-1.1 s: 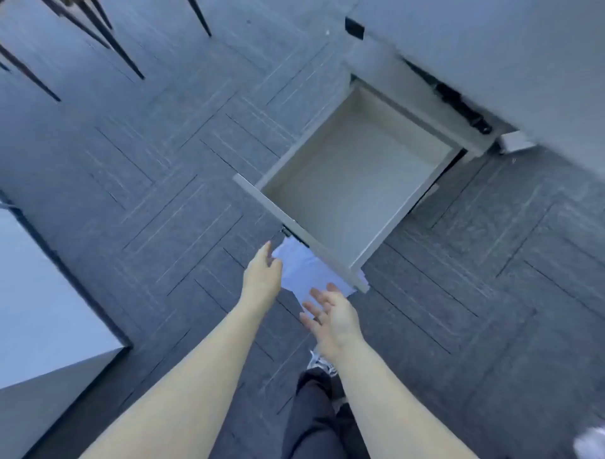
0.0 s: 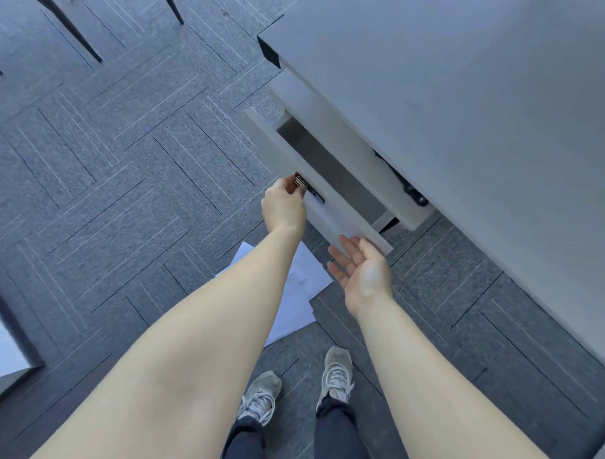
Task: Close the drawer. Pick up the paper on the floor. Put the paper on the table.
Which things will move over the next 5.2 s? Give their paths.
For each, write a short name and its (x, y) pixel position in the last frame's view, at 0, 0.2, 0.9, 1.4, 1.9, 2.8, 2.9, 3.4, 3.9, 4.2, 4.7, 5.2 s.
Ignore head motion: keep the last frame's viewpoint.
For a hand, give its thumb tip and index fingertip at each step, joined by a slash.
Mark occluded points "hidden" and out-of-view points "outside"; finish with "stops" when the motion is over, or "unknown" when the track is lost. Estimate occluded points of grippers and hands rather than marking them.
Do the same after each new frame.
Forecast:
grey drawer with black lock: (320, 185) (330, 181) (331, 177) (318, 169) (318, 169) (318, 169) (318, 169) (318, 169) (318, 169) (318, 169) hidden hidden
stack of white paper sheets: (288, 289) (288, 289) (288, 289) (288, 289) (287, 292) (277, 284) (277, 283) (255, 259) outside outside outside outside
left hand: (301, 188)/(301, 178) (321, 174)/(316, 163) (321, 168)/(324, 177) (232, 303)/(232, 299) (251, 274)/(239, 266) (248, 277)/(232, 269) (246, 277)/(237, 271) (217, 281)/(212, 275) outside unknown
right hand: (361, 241)/(349, 238) (380, 223)/(366, 220) (349, 217)/(344, 210) (282, 317)/(287, 320) (281, 308)/(282, 311) (275, 294)/(286, 295) (276, 295)/(292, 293) (251, 279)/(254, 274) outside unknown

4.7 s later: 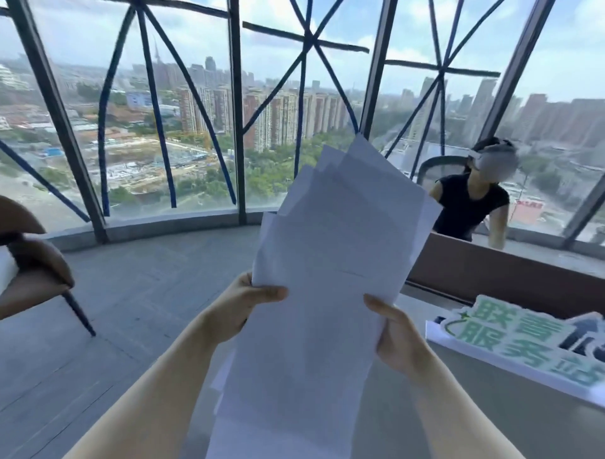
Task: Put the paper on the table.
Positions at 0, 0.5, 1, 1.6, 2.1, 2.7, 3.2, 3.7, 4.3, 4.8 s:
stack of white paper sheets: (326, 298) (351, 310) (357, 311) (362, 326) (361, 333) (345, 371) (346, 391) (344, 362) (316, 337) (304, 341)
left hand: (287, 296)/(294, 286) (316, 315)/(312, 313) (323, 312)/(321, 311) (336, 319)/(331, 319) (306, 297)/(305, 288) (318, 344)/(314, 334) (319, 363)/(318, 355) (314, 344)/(314, 337) (277, 311)/(275, 306) (264, 314)/(255, 303)
right hand: (360, 301)/(346, 289) (363, 326)/(361, 315) (387, 318)/(387, 309) (402, 296)/(422, 266) (413, 323)/(414, 329) (394, 363)/(402, 358) (413, 377)/(428, 353) (397, 361)/(401, 369) (349, 337)/(344, 335) (331, 332)/(339, 334)

